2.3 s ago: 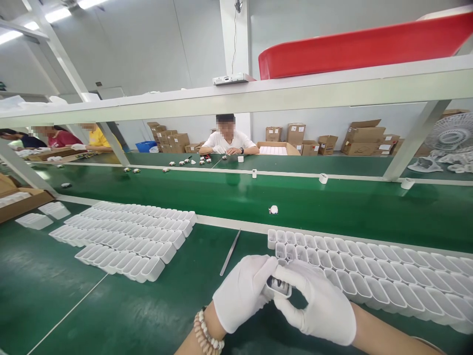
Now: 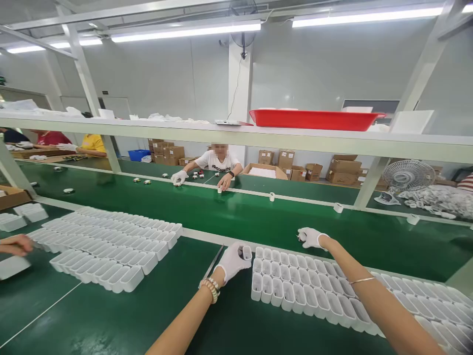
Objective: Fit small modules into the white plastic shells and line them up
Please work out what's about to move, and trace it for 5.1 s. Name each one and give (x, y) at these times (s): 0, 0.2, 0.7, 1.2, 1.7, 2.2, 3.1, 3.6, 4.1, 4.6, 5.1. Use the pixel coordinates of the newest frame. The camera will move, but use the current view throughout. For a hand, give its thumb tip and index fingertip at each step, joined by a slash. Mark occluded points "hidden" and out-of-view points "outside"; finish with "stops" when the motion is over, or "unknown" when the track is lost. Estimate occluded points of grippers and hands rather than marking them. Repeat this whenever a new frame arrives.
white plastic shell: (238, 257) (237, 258) (242, 276) (245, 285) (245, 285) (245, 285) (248, 289) (249, 295) (260, 301) (252, 310) (256, 303)
small white electronic module: (302, 237) (303, 234) (265, 263) (257, 281) (257, 282) (256, 283) (255, 285) (252, 293) hidden hidden hidden
right hand: (297, 232)/(297, 230) (294, 225)/(295, 227) (269, 272)/(264, 253) (269, 296)/(257, 273) (271, 297)/(260, 278) (275, 297)/(263, 283) (268, 303)/(265, 305) (253, 322)/(247, 289) (260, 287)/(253, 296) (251, 295)/(251, 320) unknown

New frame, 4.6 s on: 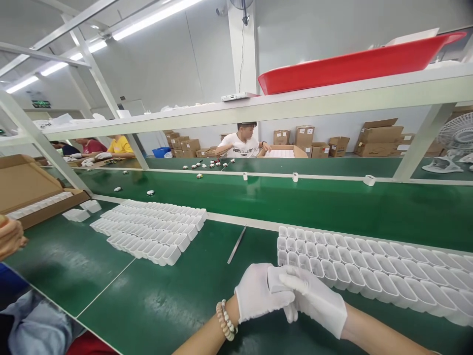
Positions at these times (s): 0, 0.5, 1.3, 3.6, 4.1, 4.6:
white plastic shell: (279, 283) (283, 277) (283, 268) (294, 214) stops
left hand: (287, 293)/(289, 299) (297, 297)/(290, 288) (297, 299)/(279, 270) unknown

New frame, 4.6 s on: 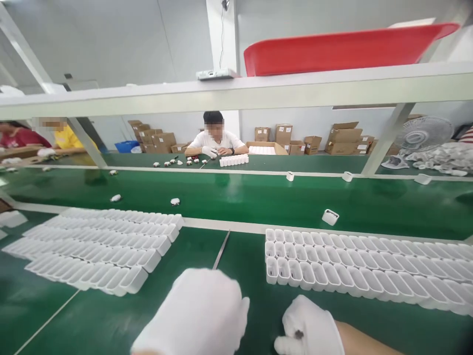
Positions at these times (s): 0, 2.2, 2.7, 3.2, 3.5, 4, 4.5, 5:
white plastic shell: (271, 271) (238, 255) (237, 250) (246, 255) (250, 254) (249, 254) (247, 265) (256, 281)
small white electronic module: (175, 201) (175, 201) (175, 201) (175, 201) (175, 201) (216, 222) hidden (226, 284)
left hand: (234, 305)/(217, 327) (252, 262)/(250, 247) (249, 259)/(243, 237) (248, 258)/(244, 258) (251, 256)/(250, 249) (250, 256)/(248, 248) (249, 268)/(250, 258) (256, 279)/(256, 283)

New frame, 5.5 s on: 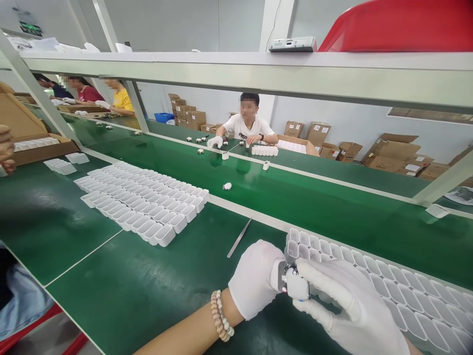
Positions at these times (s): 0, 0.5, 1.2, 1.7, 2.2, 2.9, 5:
white plastic shell: (279, 276) (277, 276) (280, 279) (282, 279) (285, 284) (295, 279) hidden
small white electronic module: (296, 284) (289, 282) (286, 283) (292, 280) (298, 287) (323, 293) hidden
left hand: (285, 273)/(274, 281) (284, 273)/(272, 282) (288, 275)/(273, 281) (284, 274)/(279, 280) (284, 276)/(275, 284) (288, 276)/(290, 261) (289, 267)/(285, 245)
right hand: (305, 288)/(295, 271) (303, 286)/(295, 272) (293, 289)/(288, 276) (287, 294)/(281, 263) (290, 293)/(287, 282) (285, 280)/(282, 261) unknown

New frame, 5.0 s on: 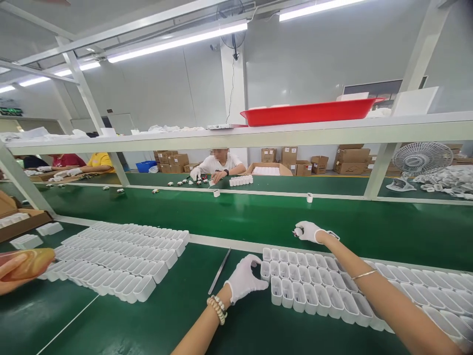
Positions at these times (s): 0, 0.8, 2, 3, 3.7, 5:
white plastic shell: (265, 270) (249, 276) (250, 288) (252, 290) (250, 289) (262, 312)
small white electronic module: hidden (269, 273) (265, 287) (260, 286) (256, 286) (262, 313)
left hand: (266, 287)/(262, 266) (250, 283)/(250, 269) (252, 297)/(255, 278) (253, 300)/(256, 282) (255, 297)/(252, 278) (267, 327)/(264, 288)

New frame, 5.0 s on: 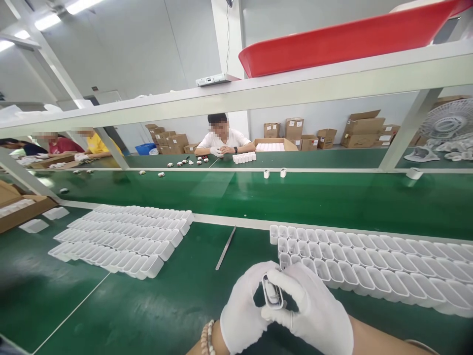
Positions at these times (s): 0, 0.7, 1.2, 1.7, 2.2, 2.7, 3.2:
white plastic shell: (272, 292) (274, 308) (277, 318) (271, 299) (269, 282) (271, 288) (268, 294)
small white electronic module: (272, 292) (274, 307) (277, 318) (271, 298) hidden hidden hidden
left hand: (278, 305)/(273, 268) (285, 321)/(273, 317) (289, 331)/(275, 329) (284, 311)/(278, 300) (270, 293)/(272, 259) (270, 285)/(263, 297) (276, 293)/(271, 317)
right hand: (271, 303)/(267, 288) (283, 292)/(272, 300) (281, 302)/(278, 316) (273, 307)/(275, 304) (264, 299)/(266, 298) (270, 273)/(268, 306) (269, 286)/(274, 309)

